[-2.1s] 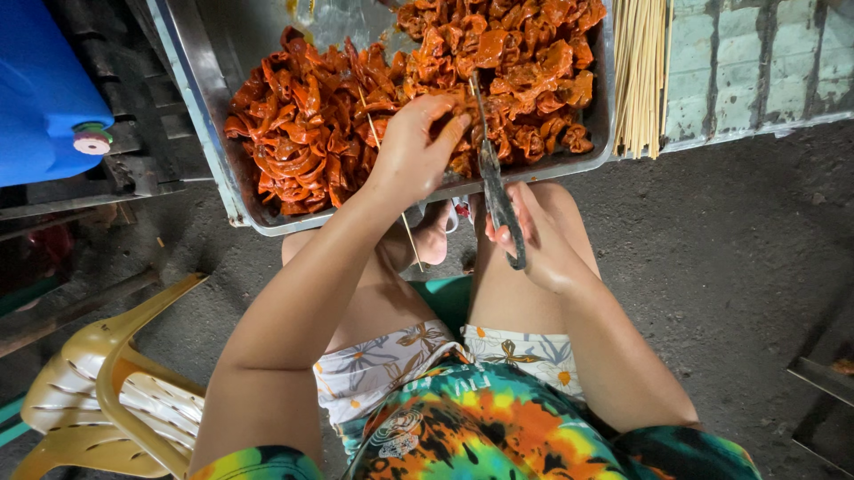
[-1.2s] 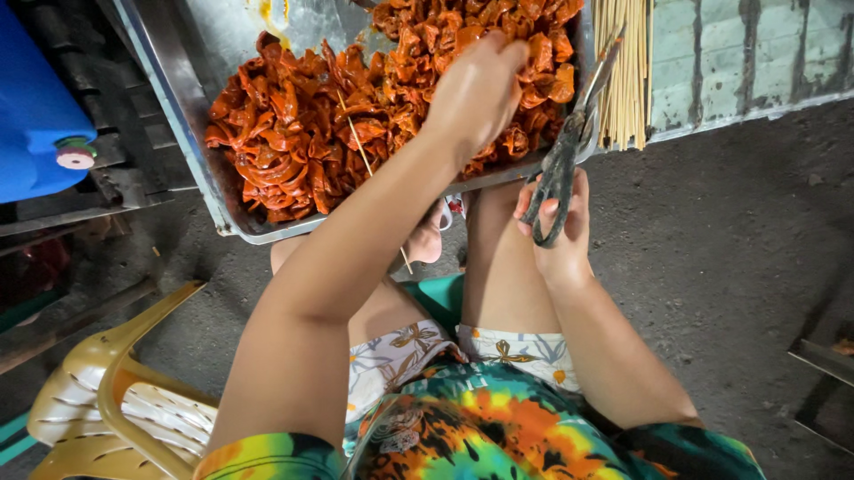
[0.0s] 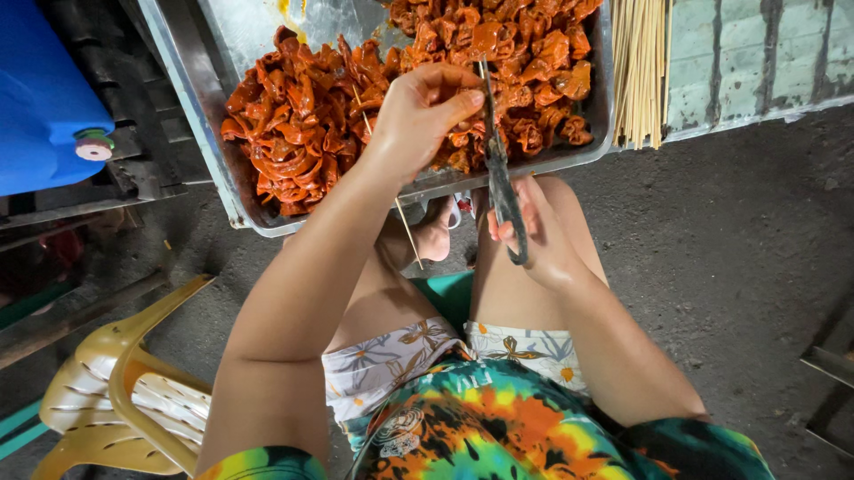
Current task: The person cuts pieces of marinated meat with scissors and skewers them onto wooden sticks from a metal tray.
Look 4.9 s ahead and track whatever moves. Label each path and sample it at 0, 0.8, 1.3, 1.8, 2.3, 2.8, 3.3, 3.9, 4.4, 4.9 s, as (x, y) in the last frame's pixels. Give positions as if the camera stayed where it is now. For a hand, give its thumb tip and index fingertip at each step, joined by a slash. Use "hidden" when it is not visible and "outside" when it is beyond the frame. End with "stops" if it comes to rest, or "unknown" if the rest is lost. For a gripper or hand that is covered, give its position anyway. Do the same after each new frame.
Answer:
dark-handled metal scissors: (496, 163) (594, 132) (594, 128) (582, 127) (507, 166) (504, 146) (578, 131) (581, 128) (600, 126) (598, 129)
orange marinated meat piece: hidden hidden (461, 28) (451, 12) (463, 12) (482, 79) hidden hidden hidden hidden
left hand: (478, 97)/(477, 86) (463, 35)/(480, 12) (460, 74)/(459, 35) (471, 21)/(467, 4) (471, 14)/(473, 2) (475, 89)/(479, 80) (436, 94)/(448, 81) (461, 54)/(478, 40) (503, 32)/(503, 3) (539, 6)/(515, 10)
right hand: (491, 225)/(500, 199) (575, 203)/(565, 177) (578, 199)/(563, 171) (574, 202)/(557, 170) (542, 245)/(493, 201) (544, 216)/(494, 191) (584, 207)/(544, 172) (588, 207)/(542, 178) (602, 206)/(554, 175) (603, 210)/(557, 175)

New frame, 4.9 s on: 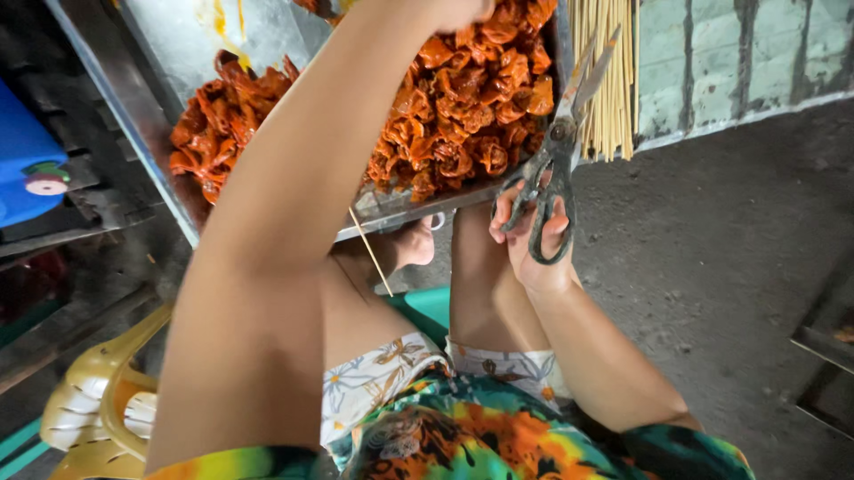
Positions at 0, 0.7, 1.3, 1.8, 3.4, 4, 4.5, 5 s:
dark-handled metal scissors: (560, 140) (486, 179) (452, 180) (540, 147) stops
orange marinated meat piece: hidden (432, 37) (427, 119) (432, 55) hidden hidden hidden hidden
left hand: (497, 8)/(473, 13) (433, 46)/(436, 37) (429, 129)/(422, 130) (441, 101)/(438, 67) unknown
right hand: (569, 227)/(525, 187) (513, 266)/(470, 211) (449, 244)/(462, 226) (535, 220)/(517, 188) (552, 238)/(507, 198) (547, 241)/(510, 195) (553, 239)/(508, 197) (552, 228)/(509, 191)

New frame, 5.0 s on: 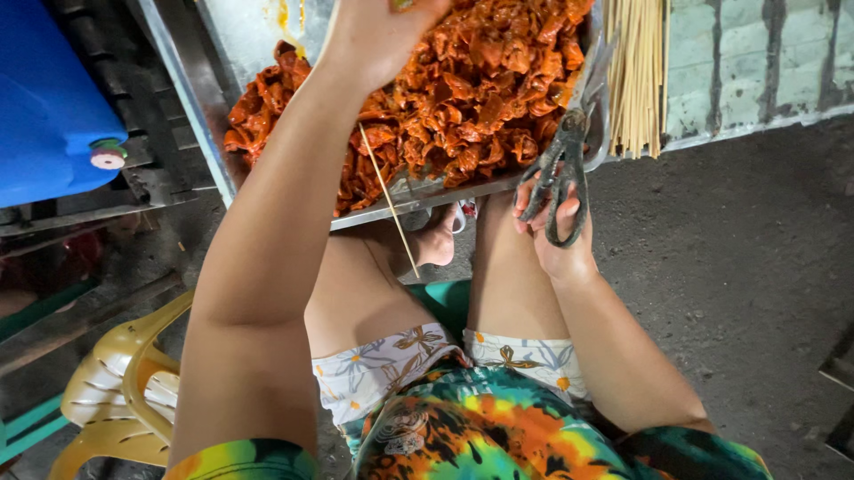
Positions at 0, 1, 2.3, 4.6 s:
dark-handled metal scissors: (571, 131) (574, 129) (573, 128) (549, 137)
left hand: (439, 5)/outside (466, 65)/(464, 48) (437, 45)/(439, 36) unknown
right hand: (582, 207)/(540, 174) (585, 206)/(544, 175) (584, 204)/(543, 173) (561, 221)/(528, 174)

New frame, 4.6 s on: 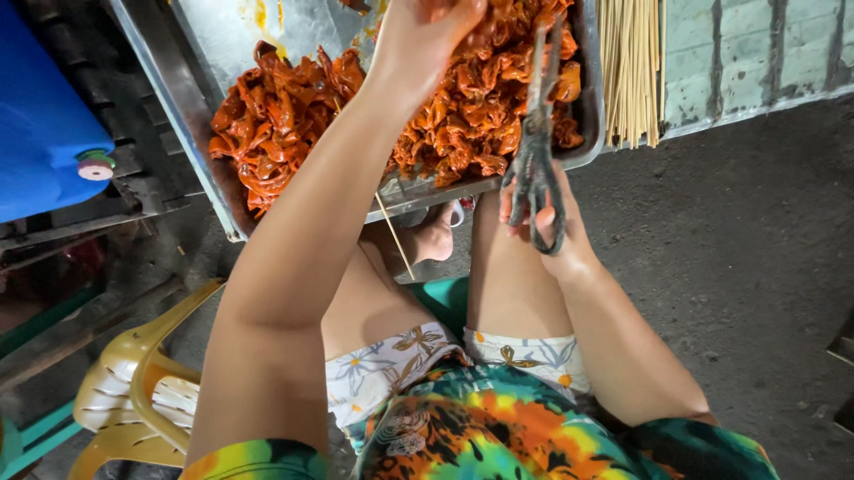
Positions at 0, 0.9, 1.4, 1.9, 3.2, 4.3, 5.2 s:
dark-handled metal scissors: (536, 136) (501, 147) (550, 135) (530, 137) (475, 145) (470, 165) (494, 151)
orange marinated meat piece: hidden hidden hidden (436, 16) (464, 95) (444, 107) hidden
right hand: (550, 220)/(518, 172) (483, 205)/(500, 193) (538, 216)/(532, 171) (529, 222)/(521, 178) (467, 204)/(486, 191) (477, 233)/(463, 195) (508, 226)/(494, 191)

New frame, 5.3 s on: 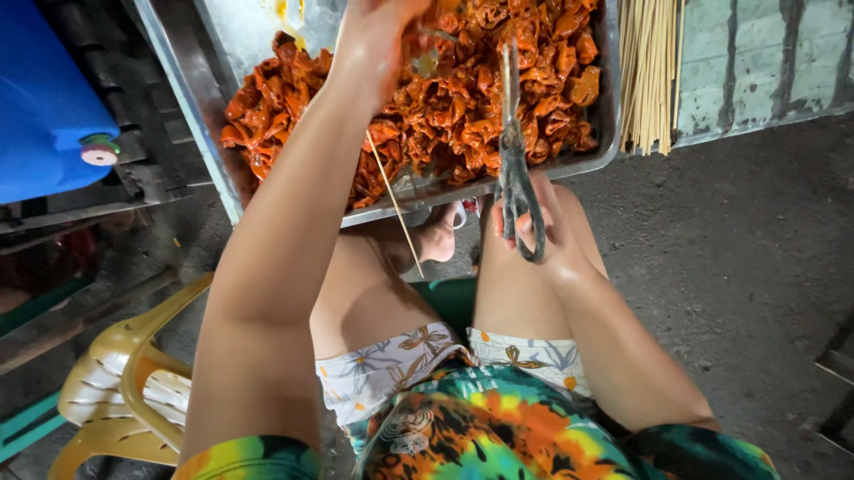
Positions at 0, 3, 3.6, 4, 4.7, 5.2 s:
dark-handled metal scissors: (512, 149) (611, 127) (611, 128) (587, 132) (523, 157) (595, 134)
orange marinated meat piece: hidden hidden hidden hidden (500, 104) (462, 65)
right hand: (529, 224)/(508, 192) (600, 204)/(575, 171) (598, 205)/(575, 174) (588, 221)/(554, 170) (548, 248)/(506, 188) (575, 214)/(561, 171)

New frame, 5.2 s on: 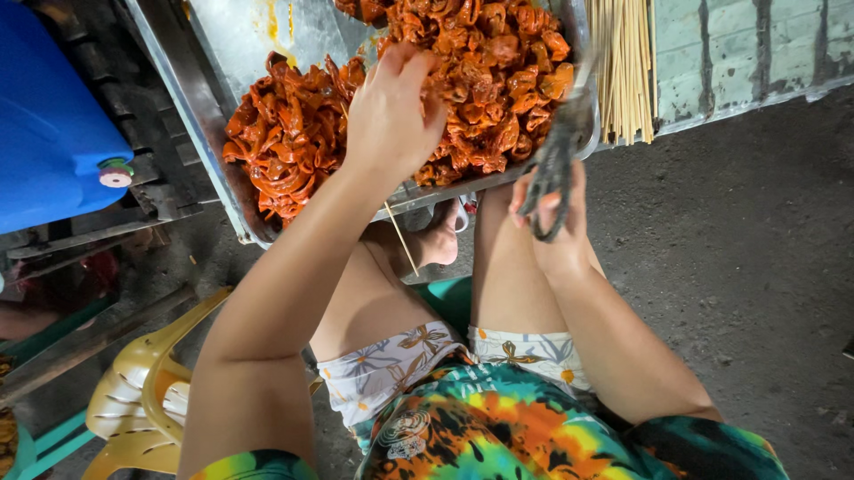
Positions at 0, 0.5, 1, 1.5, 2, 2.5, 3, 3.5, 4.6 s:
dark-handled metal scissors: (568, 123) (598, 120) (519, 144) (491, 154) (487, 151) (477, 154) (629, 122) (572, 123) (496, 149)
orange marinated meat piece: hidden hidden (473, 19) (466, 37) (467, 67) (446, 87) hidden hidden hidden
left hand: (435, 99)/(435, 65) (517, 17)/(526, 9) (476, 24)/outside (470, 53)/(465, 16) (462, 80)/(460, 62) (451, 93)/(449, 83) unknown
right hand: (554, 202)/(542, 162) (587, 199)/(563, 158) (533, 224)/(508, 178) (511, 239)/(485, 186) (496, 234)/(486, 189) (476, 219)/(488, 197) (595, 199)/(589, 159) (569, 204)/(545, 168) (516, 224)/(488, 178)

